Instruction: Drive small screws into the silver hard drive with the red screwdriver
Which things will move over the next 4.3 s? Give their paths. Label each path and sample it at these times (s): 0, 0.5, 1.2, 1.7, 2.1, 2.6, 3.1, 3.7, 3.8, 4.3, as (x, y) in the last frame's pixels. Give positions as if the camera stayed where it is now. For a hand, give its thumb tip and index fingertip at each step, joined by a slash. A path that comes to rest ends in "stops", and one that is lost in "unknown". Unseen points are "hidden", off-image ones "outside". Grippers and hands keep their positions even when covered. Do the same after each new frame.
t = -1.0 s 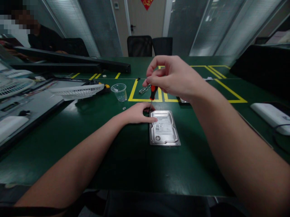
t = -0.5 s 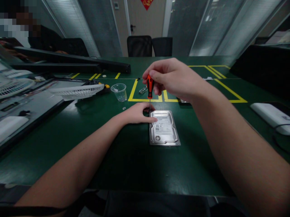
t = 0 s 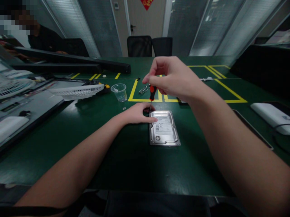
right hand: (146, 83)/(152, 80) (145, 72)/(145, 83) (145, 84)/(149, 82) (144, 76)/(144, 83) (142, 79)/(149, 83) (148, 74)/(146, 81) (146, 81)/(151, 80) (149, 73)/(145, 80) (147, 74)/(146, 81) (144, 80)/(147, 78)

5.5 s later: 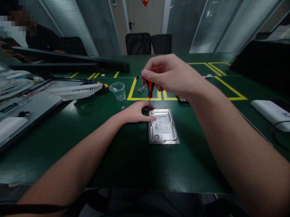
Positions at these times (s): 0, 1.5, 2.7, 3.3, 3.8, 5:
right hand: (141, 73)/(144, 81) (144, 72)/(142, 80) (142, 73)/(138, 79) (139, 80)/(146, 82) (143, 71)/(142, 83) (142, 72)/(140, 80)

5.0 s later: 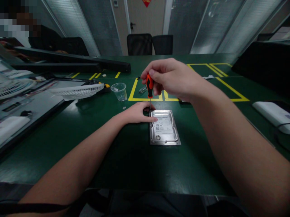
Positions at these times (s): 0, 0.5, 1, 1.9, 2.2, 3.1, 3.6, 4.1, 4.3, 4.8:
right hand: (145, 73)/(143, 81) (145, 80)/(148, 80) (146, 73)/(145, 81) (149, 76)/(146, 81) (145, 80)/(151, 82) (145, 76)/(151, 82) (146, 73)/(150, 82) (147, 77)/(152, 81) (148, 80)/(149, 79) (151, 74)/(146, 80)

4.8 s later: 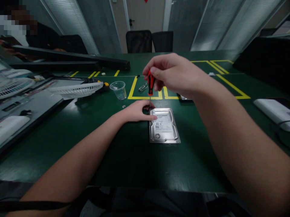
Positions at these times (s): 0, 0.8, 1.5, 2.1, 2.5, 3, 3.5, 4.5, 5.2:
right hand: (149, 70)/(144, 77) (146, 73)/(143, 79) (143, 75)/(147, 83) (145, 80)/(152, 81) (142, 72)/(145, 82) (143, 77)/(150, 80) (143, 72)/(145, 83) (145, 76)/(144, 79) (141, 77)/(148, 83)

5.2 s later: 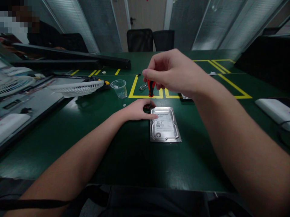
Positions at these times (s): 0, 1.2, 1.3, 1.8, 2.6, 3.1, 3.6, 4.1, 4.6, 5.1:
right hand: (143, 75)/(150, 81) (150, 79)/(149, 76) (149, 77)/(148, 75) (149, 70)/(147, 77) (144, 76)/(149, 78) (145, 75)/(146, 78) (143, 79)/(149, 79) (146, 69)/(144, 79) (143, 75)/(147, 79) (143, 73)/(148, 80)

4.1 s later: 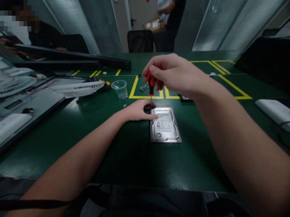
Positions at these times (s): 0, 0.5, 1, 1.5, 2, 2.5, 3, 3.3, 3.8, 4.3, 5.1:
right hand: (146, 70)/(145, 79) (144, 76)/(148, 80) (144, 74)/(149, 80) (146, 70)/(147, 80) (148, 78)/(152, 77) (147, 69)/(144, 81) (149, 77)/(150, 77) (146, 71)/(146, 82) (147, 80)/(151, 79) (147, 71)/(143, 82) (143, 72)/(144, 81)

